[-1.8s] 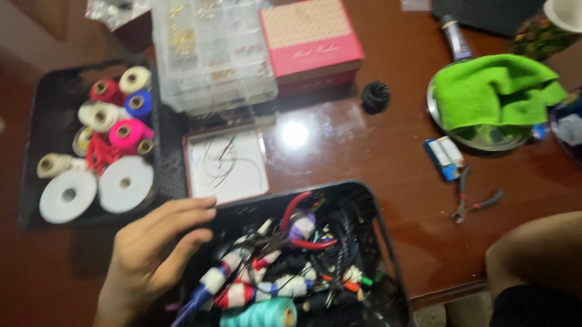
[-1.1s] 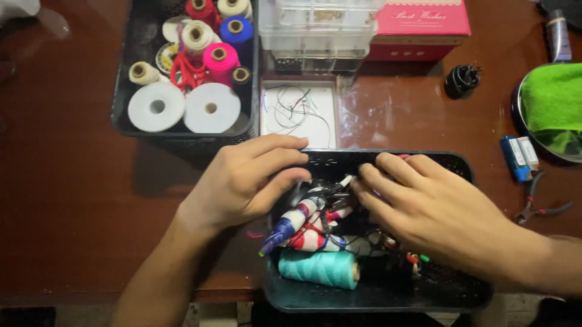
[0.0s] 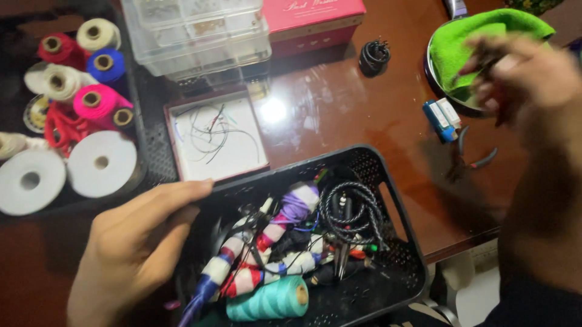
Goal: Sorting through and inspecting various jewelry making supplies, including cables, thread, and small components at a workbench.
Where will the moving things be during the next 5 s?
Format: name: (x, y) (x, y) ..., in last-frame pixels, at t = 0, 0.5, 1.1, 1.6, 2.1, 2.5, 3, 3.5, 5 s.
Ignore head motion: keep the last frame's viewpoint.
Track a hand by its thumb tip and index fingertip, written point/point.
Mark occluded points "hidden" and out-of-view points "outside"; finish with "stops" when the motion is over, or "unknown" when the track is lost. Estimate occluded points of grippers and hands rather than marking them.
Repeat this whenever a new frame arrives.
red-handled pliers: (491, 80) (416, 158) (422, 168) stops
black-handled cutting pliers: (464, 158) (464, 158) (462, 146) (493, 163) (434, 145) (425, 162) stops
blue lighter: (438, 122) (438, 122) (438, 122) (438, 122) (438, 122) (410, 120) (352, 107) (295, 105) (236, 155)
white lighter: (449, 113) (449, 113) (449, 113) (449, 113) (449, 113) (422, 114) (351, 101) (300, 82) (328, 107)
left hand: (189, 218)/(200, 186) (195, 213)/(206, 182) (195, 213)/(210, 184) (194, 210)/(208, 181) (198, 212)/(211, 183) (193, 212)/(207, 182) (199, 226)/(211, 191) (199, 225)/(207, 193) (204, 221)/(217, 188)
right hand: (497, 85)/(481, 69) (409, 171)/(414, 154) (463, 163)/(459, 143) (487, 184)/(498, 176) (431, 169)/(448, 168) (418, 133)/(427, 115) (354, 117)/(344, 92) (301, 93)/(282, 74) (334, 112)/(334, 97)

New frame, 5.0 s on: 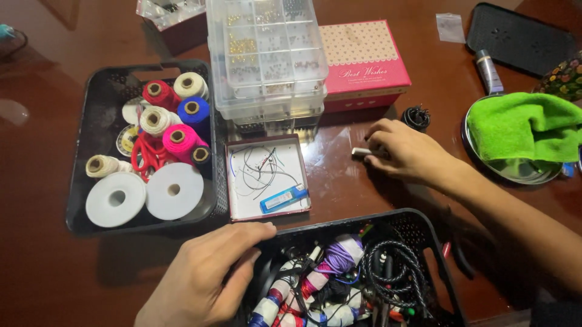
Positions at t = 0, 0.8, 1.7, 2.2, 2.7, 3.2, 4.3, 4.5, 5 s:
white lighter: (363, 153) (447, 97) (480, 76) (490, 65) (509, 68) (531, 78) outside outside (455, 66)
right hand: (370, 160)/(371, 146) (438, 112)/(422, 111) (498, 57)/(476, 107) (523, 45)/(482, 62) (517, 62)/(502, 68) (527, 89)/(523, 73) (581, 151)/(534, 149) (574, 136)/(528, 138) (470, 71)/(460, 56)

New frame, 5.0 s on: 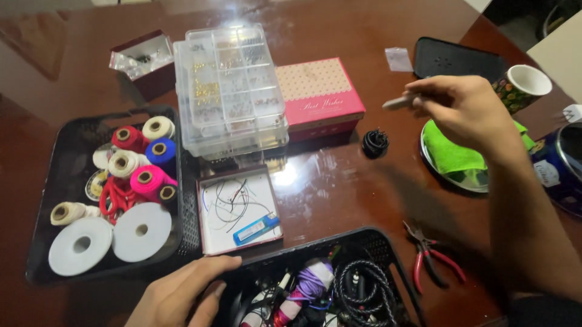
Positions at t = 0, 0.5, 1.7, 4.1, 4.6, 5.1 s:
white lighter: (399, 102) (385, 113) (381, 135) stops
knotted bundle of thin black cords: hidden hidden hidden hidden (370, 113) (369, 82)
left hand: (217, 290)/(231, 262) (218, 291)/(231, 261) (207, 286)/(220, 257) (249, 321)/(240, 254) (286, 191)/(298, 171) (219, 134)/(201, 109)
right hand: (415, 105)/(405, 91) (405, 122)/(394, 112) (381, 279)/(340, 250) unknown

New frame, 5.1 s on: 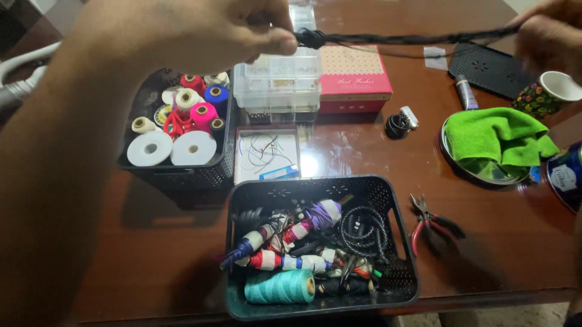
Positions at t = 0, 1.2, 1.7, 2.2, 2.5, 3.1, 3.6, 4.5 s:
knotted bundle of thin black cords: (400, 39) (403, 33) (393, 43) (403, 38) (410, 24) (422, 84) (394, 81) (390, 109)
right hand: (542, 38)/(527, 46) (426, 77)/(404, 98) (481, 45)/(420, 83) (550, 66)/(520, 78) outside/(576, 35) (481, 24)/(458, 29) (417, 53)/(389, 63) (403, 83)/(400, 79)

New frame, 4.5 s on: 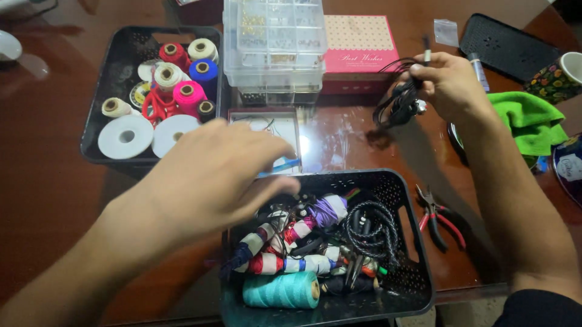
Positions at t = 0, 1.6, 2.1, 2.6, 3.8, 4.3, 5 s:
stick wound with purple, pink and red cord: (309, 223) (311, 213) (345, 185) (386, 150) hidden (484, 173) (484, 173)
stick wound with blue, grey and pink cord: (257, 241) (257, 241) (257, 241) (257, 241) (267, 221) (282, 218) (322, 184)
left hand: (294, 188)/(285, 159) (199, 297)/(237, 213) (205, 280)/(238, 212) (258, 223)/(248, 147) (260, 267)/(246, 247) (241, 270)/(253, 225) (266, 179)/(272, 152)
right hand: (414, 70)/(411, 65) (384, 197)/(347, 183) unknown

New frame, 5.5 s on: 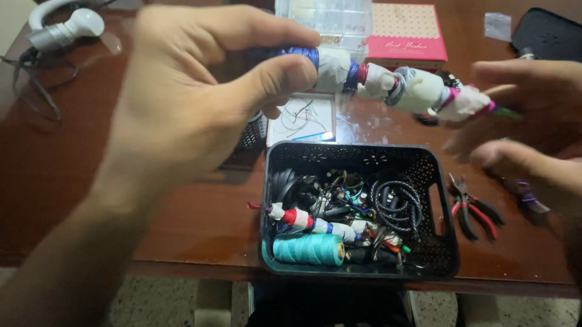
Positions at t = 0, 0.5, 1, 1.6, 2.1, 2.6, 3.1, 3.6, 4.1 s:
stick wound with blue, grey and pink cord: (387, 84) (512, 157) (511, 158) (520, 173) stops
coiled thick black braided cord: (397, 206) (397, 206) (397, 206) (397, 206) (397, 206) (411, 162) (460, 122) (472, 64) (449, 44)
left hand: (310, 71)/(316, 46) (449, 150)/(447, 75) (341, 159)/(340, 119) (304, 156)/(290, 108) (278, 150)/(279, 136) (265, 151)/(275, 137) (336, 145)/(328, 120) (411, 76)/(427, 43) (360, 50)/(368, 57)
right hand: (480, 154)/(472, 86) outside (558, 197)/(564, 189) (449, 195)/(473, 162) (461, 183)/(466, 157) (436, 185)/(433, 169) (523, 123)/(504, 119) (524, 91)/(489, 78) (526, 67)/(512, 59)

